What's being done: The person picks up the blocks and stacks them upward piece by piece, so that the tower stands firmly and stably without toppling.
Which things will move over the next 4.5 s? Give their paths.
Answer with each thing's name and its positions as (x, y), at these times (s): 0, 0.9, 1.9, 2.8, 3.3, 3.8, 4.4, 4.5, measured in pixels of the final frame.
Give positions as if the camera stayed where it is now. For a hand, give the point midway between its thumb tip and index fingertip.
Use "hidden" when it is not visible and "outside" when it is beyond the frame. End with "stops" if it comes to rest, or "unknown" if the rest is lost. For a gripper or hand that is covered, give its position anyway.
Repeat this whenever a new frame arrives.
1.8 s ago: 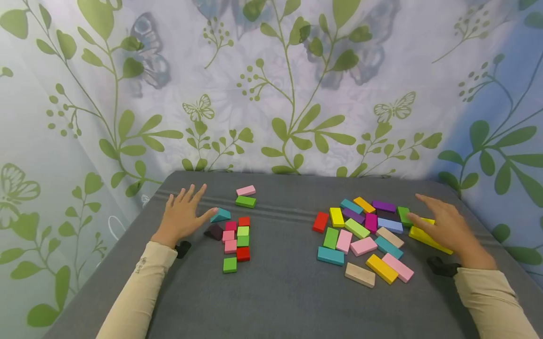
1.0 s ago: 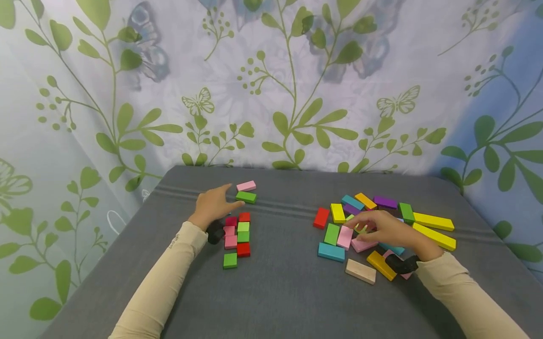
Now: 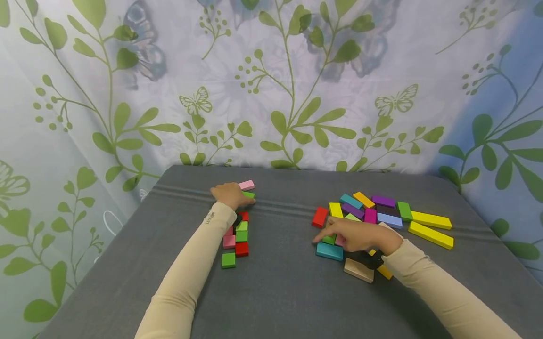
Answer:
green block: (249, 196) (270, 221) (271, 242) stops
teal block: (329, 251) (307, 250) (283, 243) stops
left hand: (248, 198) (273, 222) (270, 243) (270, 242) (264, 197) (244, 182) (252, 189) (253, 189)
right hand: (333, 245) (314, 251) (291, 246) (322, 214) (326, 219) stops

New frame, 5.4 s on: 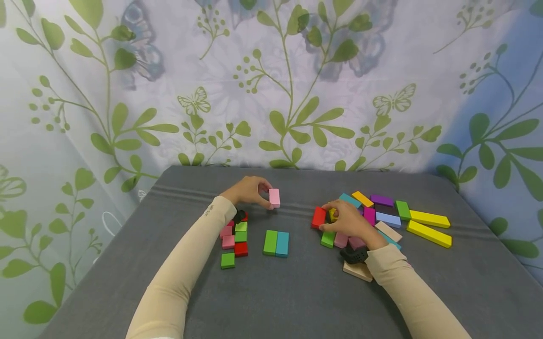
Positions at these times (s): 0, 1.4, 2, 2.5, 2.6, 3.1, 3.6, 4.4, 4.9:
pink block: (274, 198) (295, 244) stops
red block: (318, 218) (308, 245) stops
green block: (327, 239) (327, 239) (327, 239) (327, 239) (327, 239) (323, 230) (304, 223) (278, 226) (278, 225)
left hand: (275, 199) (296, 247) (295, 246) (293, 238) (290, 238) (273, 228) (270, 243) (269, 244) (269, 238)
right hand: (325, 219) (313, 249) (310, 249) (332, 230) (333, 233) (327, 236) (316, 225) (290, 227) (300, 217)

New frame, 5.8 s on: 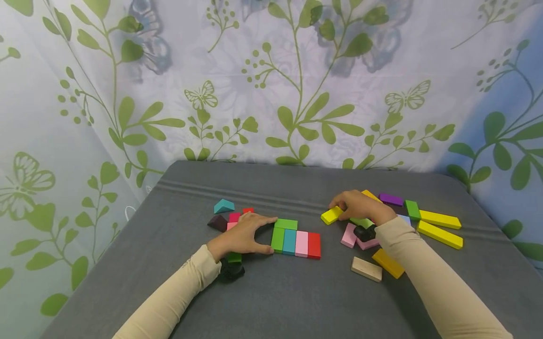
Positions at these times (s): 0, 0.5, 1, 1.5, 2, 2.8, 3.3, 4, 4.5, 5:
short yellow block: (332, 215) (315, 225) (307, 227) stops
plain wooden block: (367, 269) (367, 269) (367, 269) (367, 269) (365, 268) (334, 271) (303, 266) (283, 258) stops
right hand: (339, 214) (326, 226) (318, 229) (332, 231) (374, 268) (346, 275) (315, 271) (296, 264) (296, 261) (338, 235)

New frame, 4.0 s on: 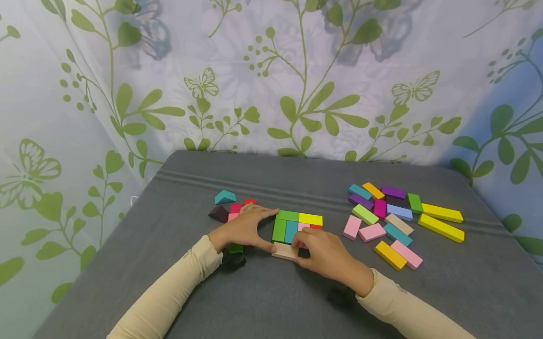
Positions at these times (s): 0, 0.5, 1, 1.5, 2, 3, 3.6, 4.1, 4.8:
pink block: (352, 227) (352, 227) (352, 227) (349, 239) (333, 264) (310, 253) stops
pink block: (372, 232) (372, 232) (372, 232) (372, 232) (372, 232) (372, 232) (371, 233) (362, 235) (332, 228)
right hand: (298, 257) (299, 254) (341, 229) (351, 240) (345, 264) (324, 260) (376, 229) (361, 237) (338, 232)

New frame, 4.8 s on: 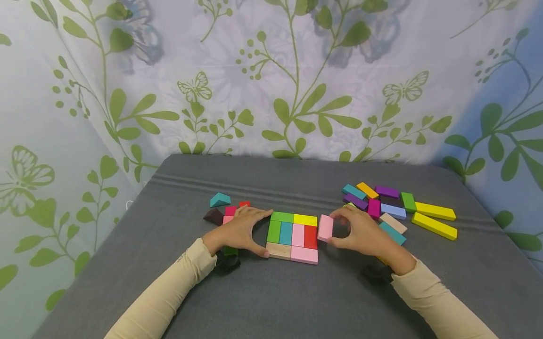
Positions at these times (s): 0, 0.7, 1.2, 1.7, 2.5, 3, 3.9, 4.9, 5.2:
pink block: (325, 228) (284, 230) stops
light lime green block: (350, 206) (350, 206) (350, 206) (351, 213) (345, 221) (318, 225) (307, 235) stops
right hand: (332, 232) (292, 231) (290, 229) (345, 211) (351, 223) (325, 230) (313, 238) (432, 197) (461, 211)

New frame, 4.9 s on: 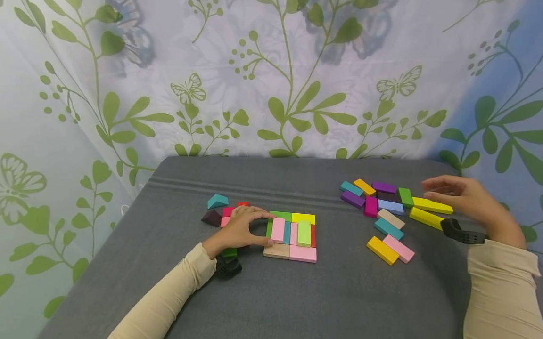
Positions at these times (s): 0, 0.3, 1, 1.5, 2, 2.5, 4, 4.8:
long yellow block: (429, 219) (429, 219) (433, 217) (415, 204) (382, 201) (356, 203) (293, 222) (291, 222)
right hand: (428, 192) (458, 205) (449, 219) (429, 207) (396, 205) (368, 207) (304, 225) (301, 225)

